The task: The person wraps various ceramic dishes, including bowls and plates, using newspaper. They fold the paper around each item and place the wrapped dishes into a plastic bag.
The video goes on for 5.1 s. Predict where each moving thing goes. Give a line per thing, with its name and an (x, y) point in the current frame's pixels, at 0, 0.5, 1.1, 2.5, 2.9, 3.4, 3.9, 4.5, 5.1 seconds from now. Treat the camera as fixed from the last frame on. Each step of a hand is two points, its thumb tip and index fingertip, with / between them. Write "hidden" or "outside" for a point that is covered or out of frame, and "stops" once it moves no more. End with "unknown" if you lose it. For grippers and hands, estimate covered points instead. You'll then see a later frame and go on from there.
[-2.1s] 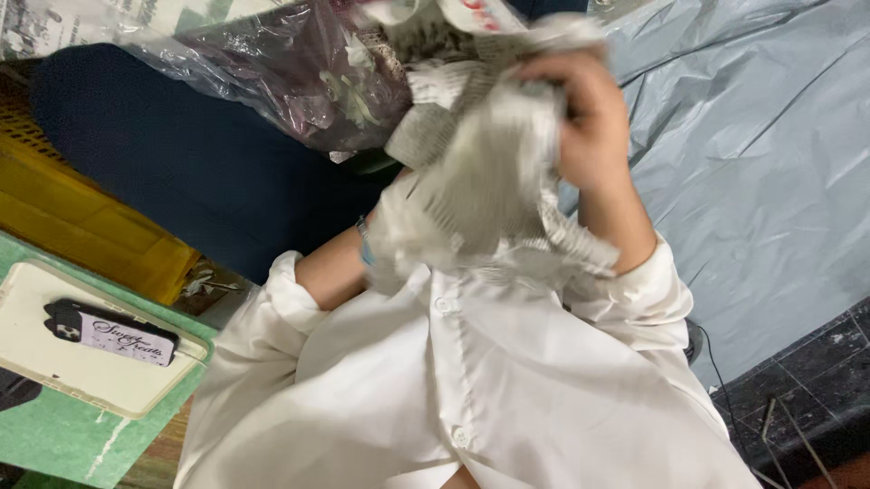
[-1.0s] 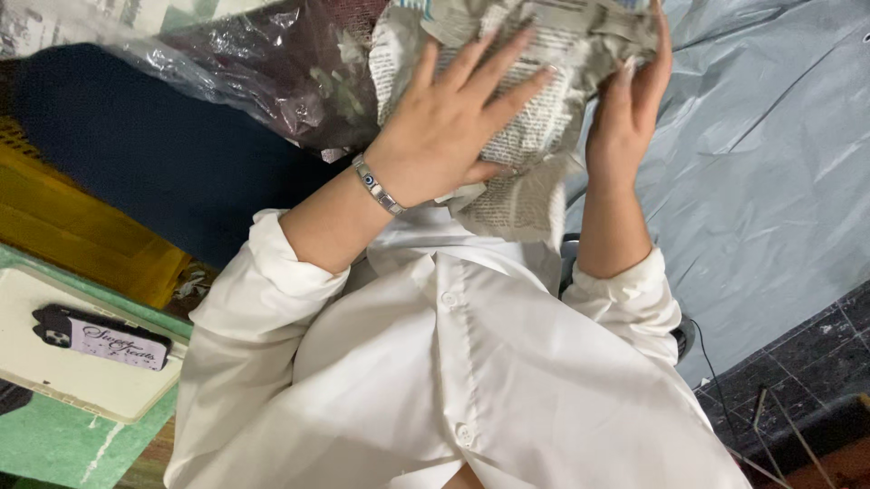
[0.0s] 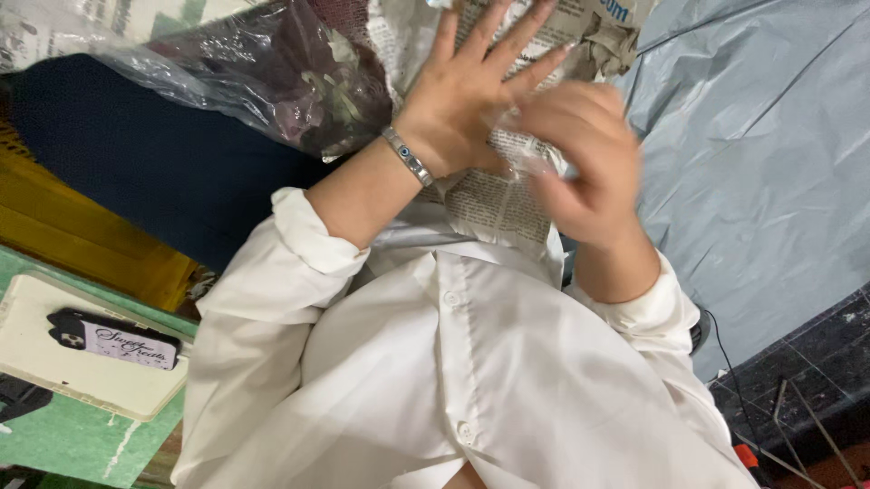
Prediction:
crumpled newspaper sheet: (506, 95) (484, 116) (486, 94) (501, 121) (514, 95) (487, 73) (498, 52) (491, 41) (498, 32)
left hand: (510, 161)/(561, 45) (462, 205)/(496, 93) (394, 77)/(432, 69) (411, 143)/(441, 144) (413, 149)/(404, 138) (400, 69)/(419, 74) (435, 84)/(390, 24) (516, 108)/(530, 30) (516, 113)/(542, 48)
right hand: (545, 158)/(537, 122) (517, 67)/outside (558, 107)/(533, 93) (548, 165)/(527, 150) (562, 154)/(563, 128) (563, 64)/(567, 41) (562, 55)/(566, 30) (527, 102)/(576, 81) (610, 22)/(585, 16)

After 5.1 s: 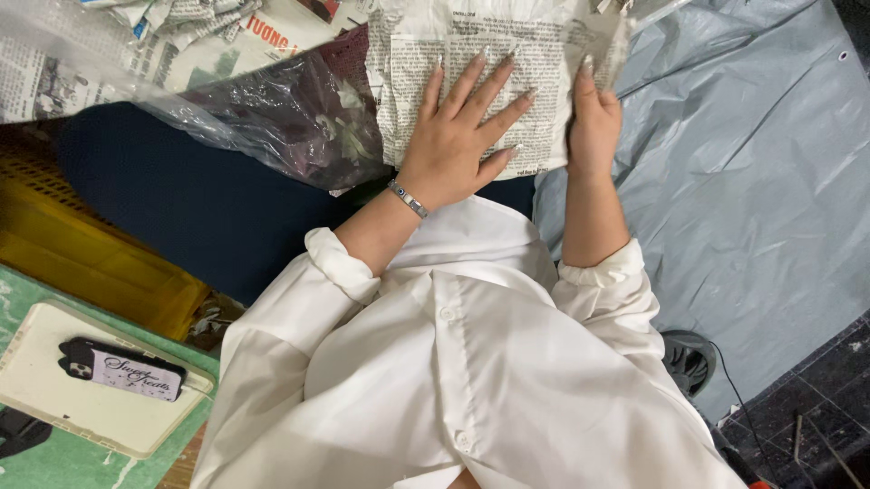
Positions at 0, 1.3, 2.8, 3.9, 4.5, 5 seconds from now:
crumpled newspaper sheet: (492, 84) (484, 107) (485, 129) (489, 110) (493, 107) (500, 98)
left hand: (511, 151)/(530, 96) (480, 179)/(515, 140) (429, 182)/(476, 169) (499, 159)/(510, 105) (505, 157)/(499, 89) (504, 144)/(483, 77)
right hand: (590, 74)/(569, 70) (574, 95)/(592, 68) (543, 144)/(520, 131) (547, 85)/(559, 81) (553, 108)/(596, 68) (572, 117)/(572, 86)

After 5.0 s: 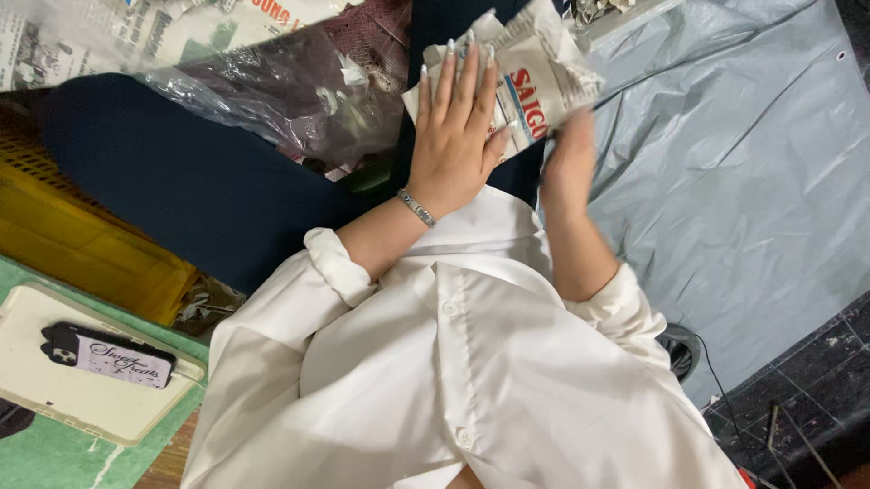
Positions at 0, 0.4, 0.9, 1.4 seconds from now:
crumpled newspaper sheet: (506, 87) (534, 119) (492, 112) (494, 95)
left hand: (508, 134)/(491, 63) (482, 131)/(410, 54) (467, 159)/(470, 150) (477, 89)/(427, 24)
right hand: (577, 111)/(577, 79) (566, 138)/(582, 129) (533, 151)/(524, 139) (533, 97)/(549, 104)

